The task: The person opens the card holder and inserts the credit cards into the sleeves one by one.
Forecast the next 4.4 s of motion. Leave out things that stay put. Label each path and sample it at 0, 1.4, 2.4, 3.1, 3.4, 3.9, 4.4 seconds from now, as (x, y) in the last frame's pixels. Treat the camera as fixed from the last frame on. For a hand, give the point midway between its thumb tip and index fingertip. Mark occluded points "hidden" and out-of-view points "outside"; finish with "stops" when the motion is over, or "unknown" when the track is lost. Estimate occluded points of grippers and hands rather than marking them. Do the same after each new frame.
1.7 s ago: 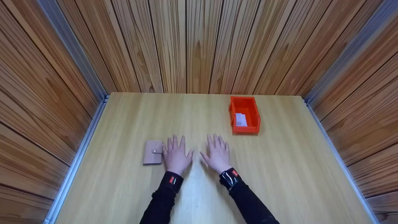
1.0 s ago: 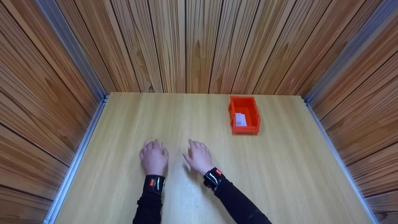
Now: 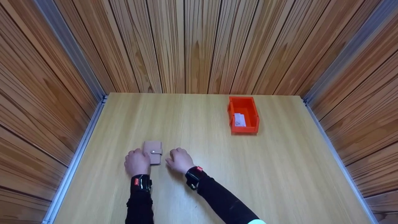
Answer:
pink card holder: (152, 152) (153, 152) (162, 152) (176, 148) (181, 149) (191, 148) (199, 151)
left hand: (146, 153) (148, 155) (157, 154) (171, 152) (177, 152) (187, 151) (195, 154)
right hand: (172, 157) (165, 158) (173, 154) (187, 150) (192, 150) (203, 151) (210, 153)

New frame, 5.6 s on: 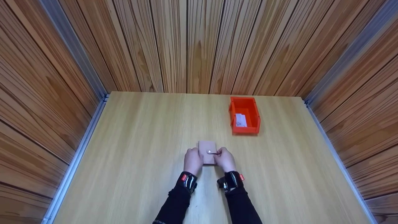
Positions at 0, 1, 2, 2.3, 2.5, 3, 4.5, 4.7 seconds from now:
right hand: (219, 156) (219, 156) (215, 152) (215, 153) (214, 153) (214, 153) (217, 150) (219, 147)

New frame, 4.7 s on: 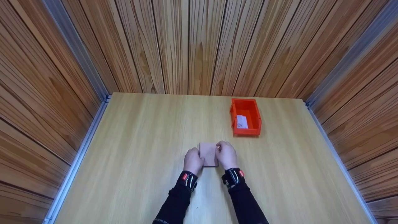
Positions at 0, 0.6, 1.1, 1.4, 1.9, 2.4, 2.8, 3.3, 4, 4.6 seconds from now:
left hand: (204, 157) (204, 158) (204, 158) (204, 158) (204, 158) (205, 157) (206, 152) (214, 157) (219, 162) (218, 161)
right hand: (220, 148) (228, 152) (230, 154) stops

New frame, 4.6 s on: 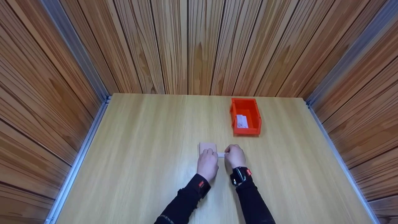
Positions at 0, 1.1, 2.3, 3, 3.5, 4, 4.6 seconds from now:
pink card holder: (208, 153) (208, 153) (208, 154) (205, 154) (204, 154) (202, 155) (200, 155)
left hand: (218, 161) (217, 159) (208, 157) (198, 156) (193, 158) (190, 161) (187, 163)

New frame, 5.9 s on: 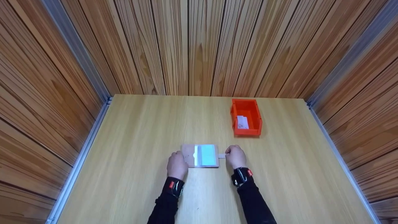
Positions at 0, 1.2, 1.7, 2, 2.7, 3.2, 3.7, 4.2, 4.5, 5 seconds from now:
right hand: (231, 155) (235, 145) (246, 132) (249, 128) (247, 124) (246, 123) (247, 125) (246, 126) stops

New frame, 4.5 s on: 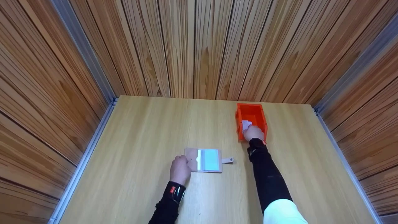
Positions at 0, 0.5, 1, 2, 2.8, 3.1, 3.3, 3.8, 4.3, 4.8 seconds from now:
white credit card: (248, 126) (248, 126) (247, 126) (247, 125) (246, 126) (246, 126) (246, 126) (246, 125) (247, 123) (251, 119)
right hand: (250, 130) (249, 133) (249, 132) (250, 131) (252, 127) (251, 126) (251, 125) (251, 126) (255, 123) (259, 119)

